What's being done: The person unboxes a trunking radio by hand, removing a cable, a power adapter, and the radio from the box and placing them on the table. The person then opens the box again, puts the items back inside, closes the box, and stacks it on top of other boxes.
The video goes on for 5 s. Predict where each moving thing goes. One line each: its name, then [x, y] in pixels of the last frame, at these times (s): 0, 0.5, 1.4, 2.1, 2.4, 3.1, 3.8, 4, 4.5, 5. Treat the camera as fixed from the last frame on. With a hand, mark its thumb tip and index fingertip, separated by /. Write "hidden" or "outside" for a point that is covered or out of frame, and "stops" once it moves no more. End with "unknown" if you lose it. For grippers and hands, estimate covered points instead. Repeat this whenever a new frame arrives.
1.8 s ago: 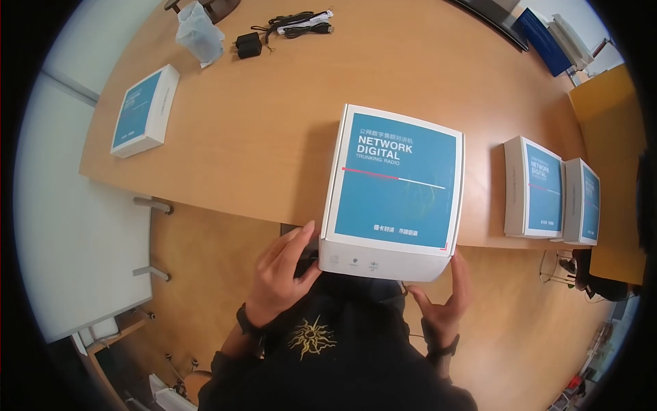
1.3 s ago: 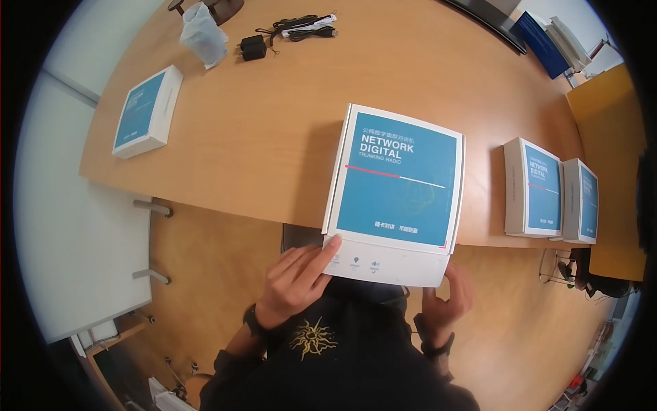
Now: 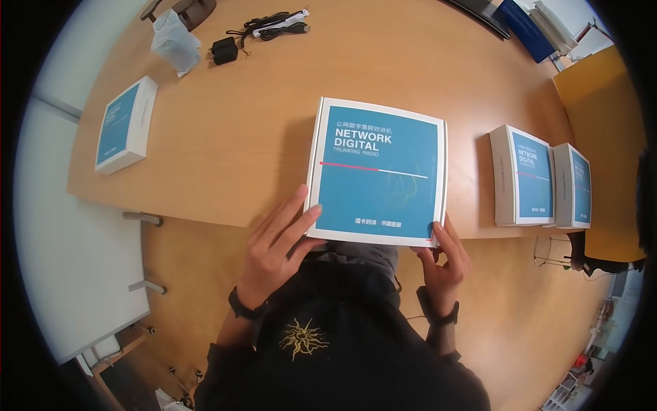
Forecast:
white and teal radio box: [378, 173] [360, 185] [154, 164] [105, 127] [109, 121] stops
white and teal radio box: [525, 177] [525, 177] [525, 177] [525, 177] [525, 177] [517, 177] [422, 192] [400, 201] [406, 206] [406, 202]
left hand: [318, 240]/[317, 207] [325, 254]/[331, 236] [174, 224]/[156, 215] [110, 170]/[90, 145] [116, 171]/[95, 143] [294, 220]/[294, 185] [361, 243]/[381, 221] [335, 252]/[349, 234] [328, 327]/[244, 211] [354, 262]/[338, 197]
right hand: [413, 244]/[431, 223] [413, 266]/[421, 245] [464, 205]/[465, 192] [463, 210]/[463, 195] [459, 213]/[461, 197] [476, 210]/[505, 191] [459, 251]/[477, 210] [453, 259]/[462, 216] [466, 253]/[461, 220] [490, 215]/[498, 151]

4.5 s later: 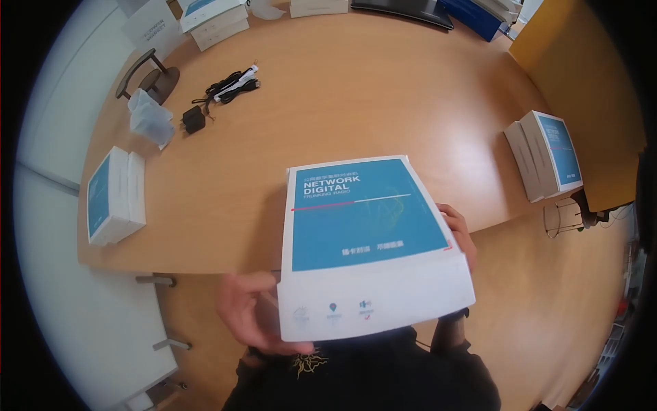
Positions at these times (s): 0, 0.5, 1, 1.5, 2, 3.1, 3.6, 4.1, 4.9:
black cable bundled with white packet: hidden [342, 189] [342, 189] [362, 183] [331, 143] [234, 87] [230, 91] stops
black power adapter: hidden [332, 251] [332, 251] [332, 251] [332, 251] [332, 251] [332, 251] [337, 233] [204, 155]
left hand: [314, 344]/[227, 258] [333, 285]/[301, 232] [325, 269]/[319, 227] [342, 202]/[334, 196] [329, 176]/[309, 166] [224, 92]/[219, 71] [326, 200]/[328, 171] [335, 261]/[343, 227] [210, 168]/[205, 145]
right hand: [439, 255]/[430, 224] [441, 214]/[437, 149] [402, 201]/[398, 165] [435, 213]/[432, 188] [432, 209]/[432, 190] [433, 203]/[435, 190] stops

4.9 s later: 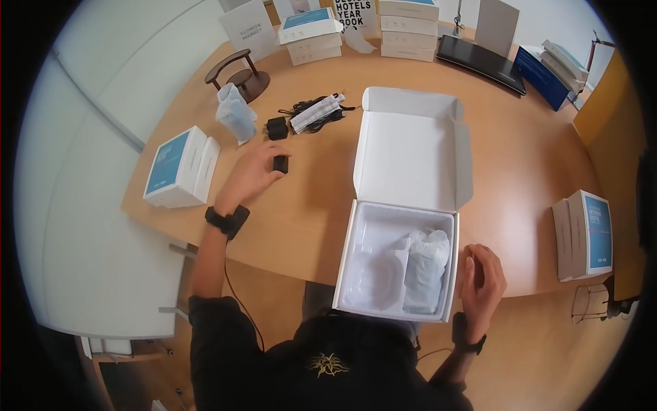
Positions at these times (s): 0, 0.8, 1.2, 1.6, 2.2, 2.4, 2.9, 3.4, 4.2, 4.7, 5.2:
white and teal radio box: [397, 258] [397, 258] [397, 258] [397, 258] [397, 258] [397, 258] [397, 258] [397, 258] [411, 249] [421, 251] [405, 254]
black power adapter: [280, 163] [280, 135] [277, 138] stops
radio in white plastic bag: [426, 272] [426, 272] [426, 272] [426, 272] [432, 280] [432, 279] [436, 276] [439, 275] [445, 282] [404, 260] [231, 149]
left hand: [284, 176]/[284, 155] [291, 147]/[273, 129] [280, 150]/[281, 132] [283, 155]/[282, 130] [417, 294]/[431, 244] [420, 298]/[422, 251] [414, 301]/[421, 252] [416, 300]/[426, 249] [416, 308]/[452, 266] [387, 281]/[417, 227] [238, 158]/[219, 131]

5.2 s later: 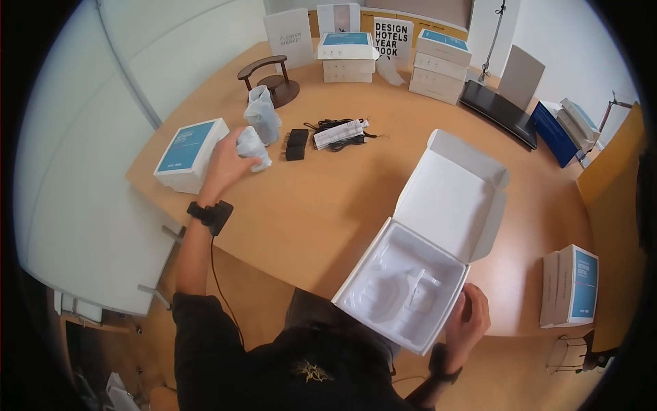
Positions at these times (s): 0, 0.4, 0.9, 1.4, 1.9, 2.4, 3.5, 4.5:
left hand: [258, 160]/[245, 129] [262, 158]/[256, 124] [299, 192]/[288, 143] [404, 188]/[404, 205] [382, 240]/[398, 200] [372, 247]/[384, 207] [338, 260]/[374, 250] [321, 322]/[329, 303]
right hand: [464, 295]/[467, 286] [462, 296]/[466, 287] [464, 296]/[468, 287] [462, 296]/[467, 287] [461, 297]/[468, 287] [461, 305]/[463, 293] [462, 319]/[471, 298] [412, 361]/[434, 347]

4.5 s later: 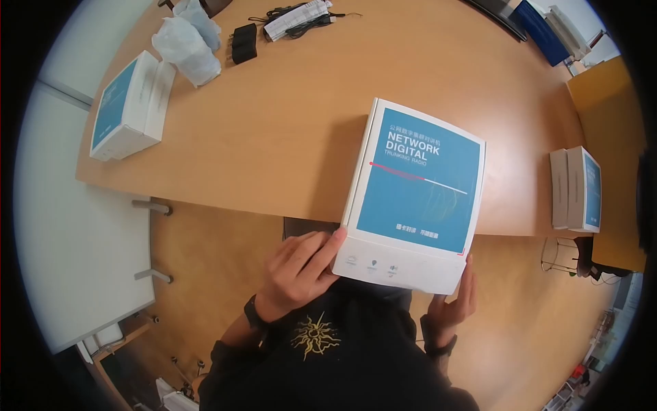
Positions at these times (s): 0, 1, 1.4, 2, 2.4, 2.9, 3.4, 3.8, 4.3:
white and teal radio box: [417, 188] [414, 186] [409, 181] [410, 177] [413, 175] [400, 166] [405, 172] [397, 180] [76, 102]
left hand: [332, 254]/[340, 230] [332, 262]/[351, 243] [324, 244]/[345, 223] [289, 250]/[279, 218] [352, 251]/[328, 169] [329, 217]/[343, 183] [378, 248]/[399, 207] [370, 230]/[395, 209] [95, 158]/[66, 130]
right hand: [442, 275]/[466, 257] [436, 269]/[469, 243] [435, 259]/[467, 238] [427, 265]/[450, 251] [426, 269]/[461, 226] [428, 247]/[448, 224] [437, 257]/[451, 233] [478, 250]/[488, 222] [492, 200]/[498, 182]

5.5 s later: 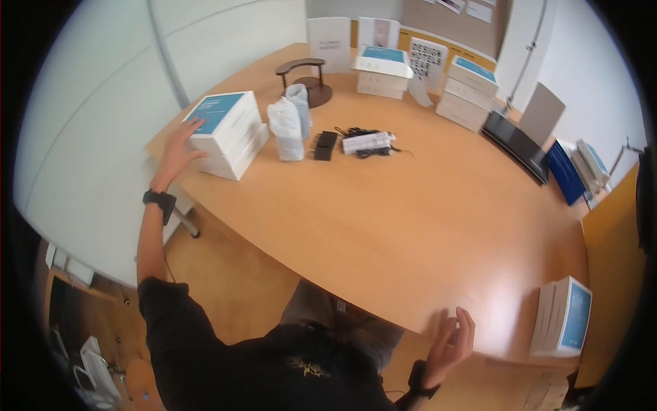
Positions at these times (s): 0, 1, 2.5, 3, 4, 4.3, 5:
white and teal radio box: [572, 316] [564, 323] [391, 277] [394, 283] [391, 286] stops
left hand: [203, 157]/[201, 119] [297, 256]/[300, 231] [338, 288]/[351, 274] [326, 288]/[344, 258] [340, 314]/[329, 305] [339, 309]/[329, 303] [341, 308]/[330, 302]
right hand: [456, 320]/[459, 310] [531, 349]/[564, 331] [393, 338]/[399, 314] [401, 343]/[423, 325] [510, 205]/[532, 185] [508, 218]/[533, 198] [417, 279]/[414, 274]

